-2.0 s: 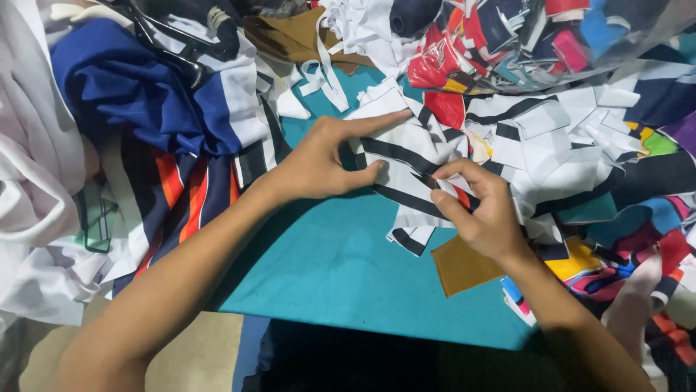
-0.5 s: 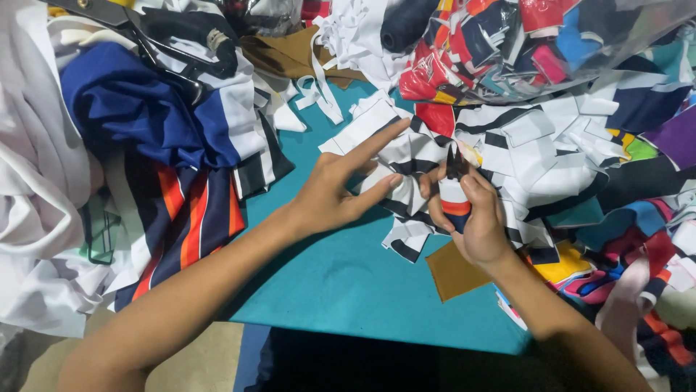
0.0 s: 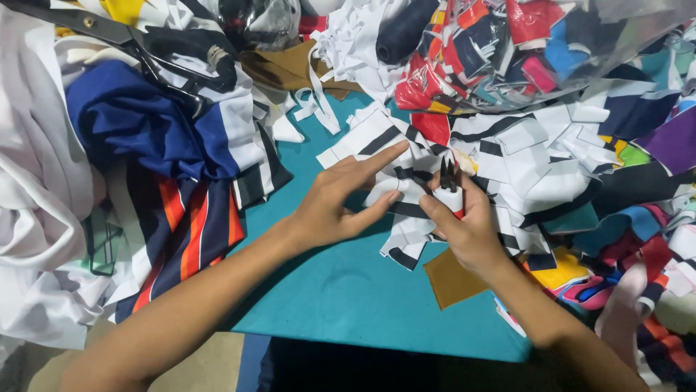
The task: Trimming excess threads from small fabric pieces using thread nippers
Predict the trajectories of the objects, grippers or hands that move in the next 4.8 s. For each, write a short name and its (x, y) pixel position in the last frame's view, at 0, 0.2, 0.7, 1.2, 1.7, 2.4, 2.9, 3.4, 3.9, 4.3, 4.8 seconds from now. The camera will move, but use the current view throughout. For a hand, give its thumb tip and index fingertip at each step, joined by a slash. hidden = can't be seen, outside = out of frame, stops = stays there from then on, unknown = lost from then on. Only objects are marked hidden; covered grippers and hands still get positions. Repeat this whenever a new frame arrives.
thread nippers with fabric-wrapped handle: (449, 194) (454, 197) (432, 208) (437, 205) (450, 184) (428, 192) (428, 210) (424, 216) stops
white fabric piece with black stripes: (409, 181) (407, 183) (405, 185) (399, 178) (407, 185) (398, 184) (403, 197) (401, 201) stops
left hand: (398, 193)/(405, 140) (397, 197)/(403, 143) (401, 188)/(403, 145) (386, 171)/(390, 137) (391, 186)/(406, 174) (381, 168)/(395, 152) (389, 202)/(410, 177) (386, 213)/(412, 191) (387, 217)/(415, 199) stops
right hand: (424, 199)/(434, 191) (426, 201)/(437, 192) (414, 209)/(418, 199) (419, 210)/(425, 191) (436, 185)/(442, 178) (423, 191)/(414, 189) (412, 207)/(408, 199) (407, 220)/(405, 211) (409, 218)/(404, 211) (410, 219)/(403, 213) (410, 218)/(402, 206)

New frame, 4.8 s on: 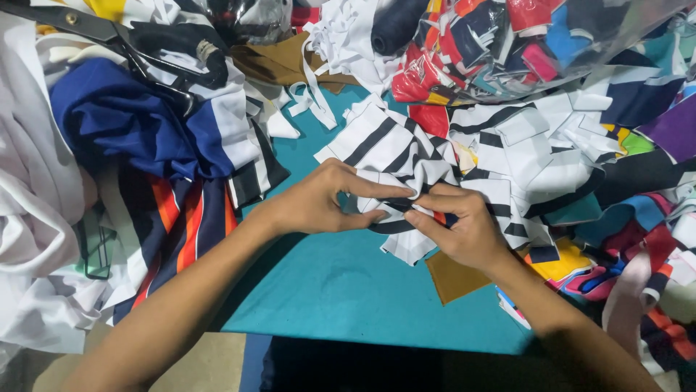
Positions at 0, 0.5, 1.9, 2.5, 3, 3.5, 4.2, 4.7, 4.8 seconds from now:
right hand: (411, 212)/(402, 201) (408, 213)/(400, 204) (411, 213)/(403, 207) (413, 215)/(405, 205) (413, 215)/(406, 207) (414, 215)/(409, 215) (411, 214)/(412, 225) (413, 214)/(407, 216) (413, 213)/(407, 216)

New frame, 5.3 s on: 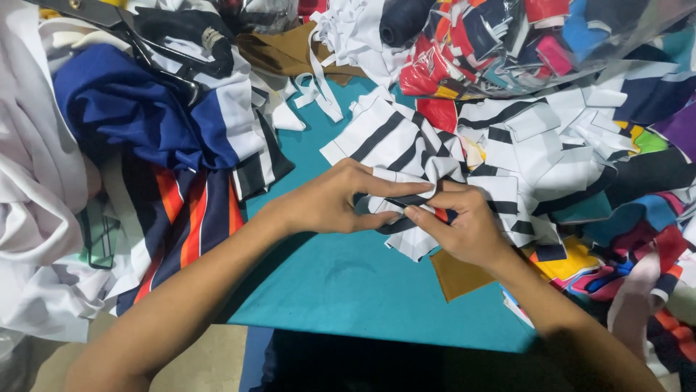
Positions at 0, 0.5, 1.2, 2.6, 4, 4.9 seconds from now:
left hand: (394, 218)/(429, 194) (395, 219)/(430, 193) (398, 213)/(430, 182) (397, 220)/(430, 190) (402, 226)/(435, 192) (405, 234)/(438, 196)
right hand: (416, 208)/(412, 215) (417, 207)/(413, 214) (415, 206)/(408, 206) (416, 210)/(409, 208) (414, 210)/(416, 225) (405, 206)/(417, 229)

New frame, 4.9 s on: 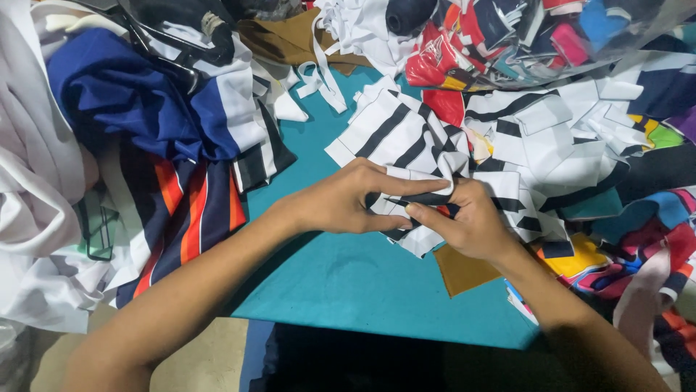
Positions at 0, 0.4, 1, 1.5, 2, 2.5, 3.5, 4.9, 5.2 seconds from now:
right hand: (411, 201)/(422, 225) (408, 200)/(423, 225) (414, 207)/(427, 229) (410, 205)/(424, 228) (413, 206)/(419, 226) (415, 205)/(418, 221) (403, 199)/(410, 220) (420, 203)/(416, 216) (426, 204)/(418, 215)

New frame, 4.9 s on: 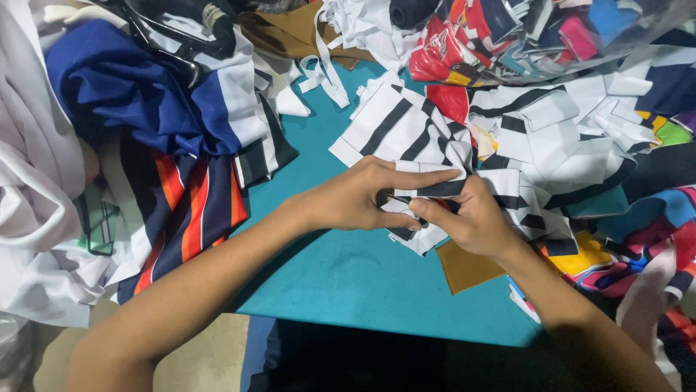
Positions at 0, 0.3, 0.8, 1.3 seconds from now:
thread nippers with fabric-wrapped handle: (432, 203) (432, 204) (447, 196) (468, 149)
white fabric piece with black stripes: (422, 192) (422, 192) (418, 176) (433, 183)
left hand: (421, 230)/(455, 181) (421, 231)/(455, 180) (410, 211)/(438, 146) (418, 210)/(439, 139)
right hand: (423, 202)/(418, 215) (429, 203)/(421, 214) (430, 197)/(416, 191) (460, 158)/(469, 117)

